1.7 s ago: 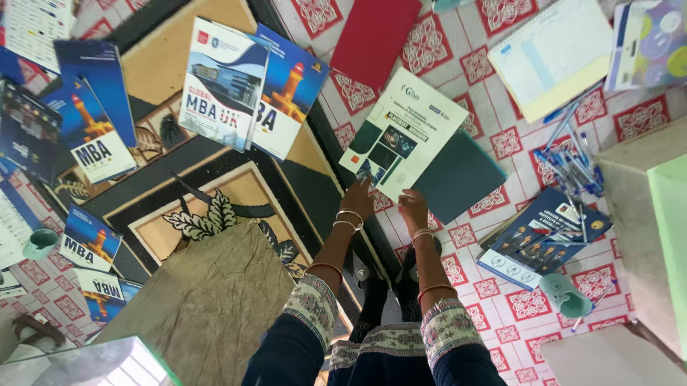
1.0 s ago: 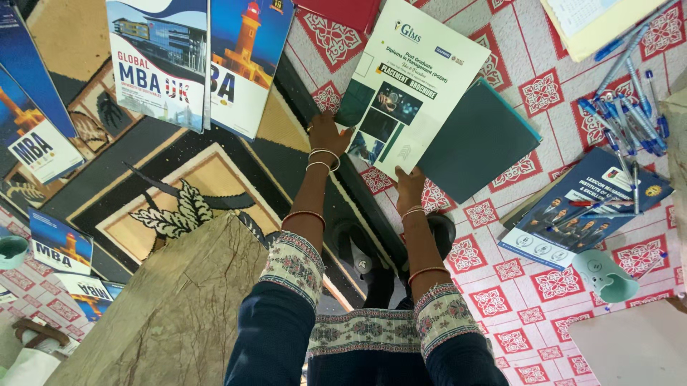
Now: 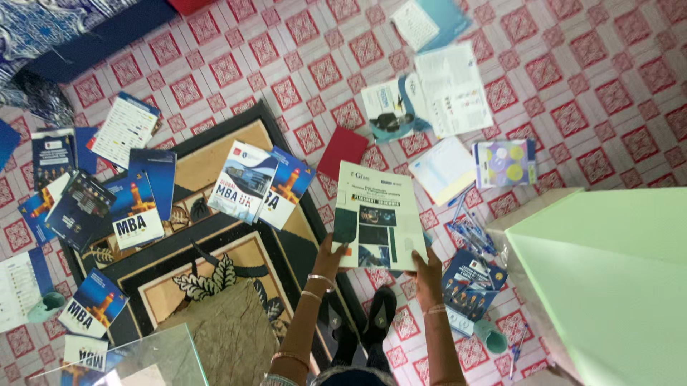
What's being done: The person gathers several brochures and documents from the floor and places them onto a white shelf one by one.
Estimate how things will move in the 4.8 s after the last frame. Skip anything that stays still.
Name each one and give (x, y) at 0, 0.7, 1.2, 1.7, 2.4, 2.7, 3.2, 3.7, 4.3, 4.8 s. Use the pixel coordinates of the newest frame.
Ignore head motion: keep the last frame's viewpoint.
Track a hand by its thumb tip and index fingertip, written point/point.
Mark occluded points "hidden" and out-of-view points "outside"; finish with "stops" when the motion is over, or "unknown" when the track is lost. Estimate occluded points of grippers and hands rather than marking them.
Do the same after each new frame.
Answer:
white GIMS placement brochure: (377, 218) (433, 371) outside outside outside outside outside outside outside outside
left hand: (345, 246)/(336, 233) outside/(343, 347) outside outside outside outside outside outside outside outside
right hand: (415, 252)/(413, 245) outside/(485, 375) outside outside outside outside outside outside outside outside

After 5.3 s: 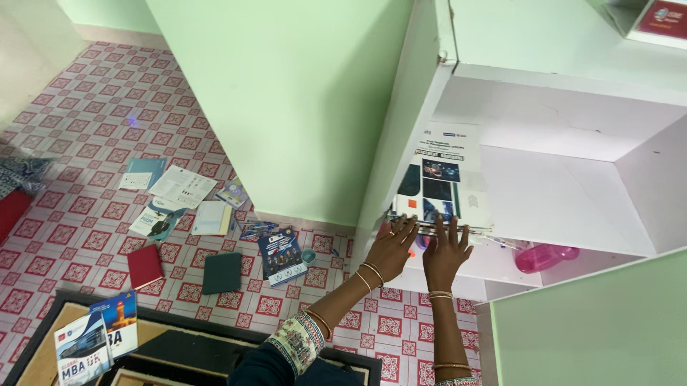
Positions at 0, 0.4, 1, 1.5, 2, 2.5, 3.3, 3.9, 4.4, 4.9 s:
blue Lexicon Management brochure: (282, 256) (282, 256) (282, 256) (282, 256) (282, 256) (259, 224) (261, 242) (257, 244) (254, 230) (305, 219)
left hand: (406, 253)/(415, 225) (357, 263)/(364, 244) (275, 307)/(277, 302) (250, 316)/(252, 313) (269, 277)/(269, 277) (264, 252)/(260, 256) (262, 277)/(263, 275) (250, 280)/(247, 274) (233, 263)/(236, 252) (280, 253)/(283, 239)
right hand: (433, 239)/(438, 216) (415, 242)/(422, 221) (284, 283)/(285, 274) (258, 294)/(259, 293) (287, 263)/(286, 263) (277, 251)/(281, 250) (266, 264)/(267, 264) (272, 277)/(273, 276) (284, 257)/(288, 254) (329, 249)/(334, 243)

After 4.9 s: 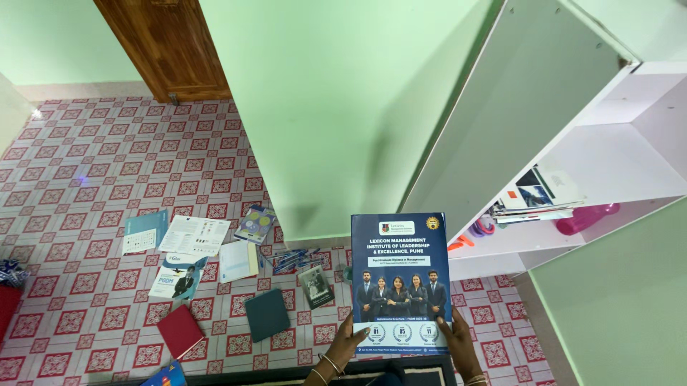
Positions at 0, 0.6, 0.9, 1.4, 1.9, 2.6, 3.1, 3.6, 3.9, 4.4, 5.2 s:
blue Lexicon Management brochure: (400, 283) (523, 293) (524, 247) (513, 209) (503, 201) (500, 199) (516, 216) (549, 222) hidden hidden hidden
left hand: (370, 329)/(362, 307) (468, 334)/(464, 308) (484, 288)/(476, 260) (472, 243)/(459, 230) (471, 263)/(489, 241) (466, 253)/(479, 232) (481, 290)/(478, 259) (408, 333)/(404, 319) (343, 368)/(340, 362) (285, 370)/(284, 371) (283, 314)/(274, 315)
right hand: (437, 319)/(435, 308) (541, 339)/(538, 325) (556, 295)/(556, 284) (552, 257)/(551, 245) (535, 246)/(538, 235) (527, 245)/(537, 231) (520, 279)/(530, 266) (418, 301)/(414, 297) (360, 342)/(357, 340) (310, 348)/(307, 349) (296, 296)/(296, 295)

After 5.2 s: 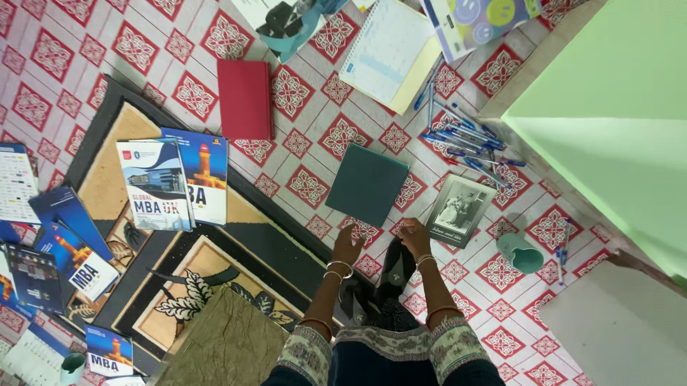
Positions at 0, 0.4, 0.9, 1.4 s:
dark teal notebook: (367, 184) (379, 194) (383, 207) (391, 283)
left hand: (367, 237)/(355, 220) (361, 196)/(340, 186) (361, 205)/(350, 204) (393, 318)/(377, 282)
right hand: (398, 225)/(399, 220) (398, 210)/(409, 203) (402, 209)/(405, 204) (393, 324)/(410, 317)

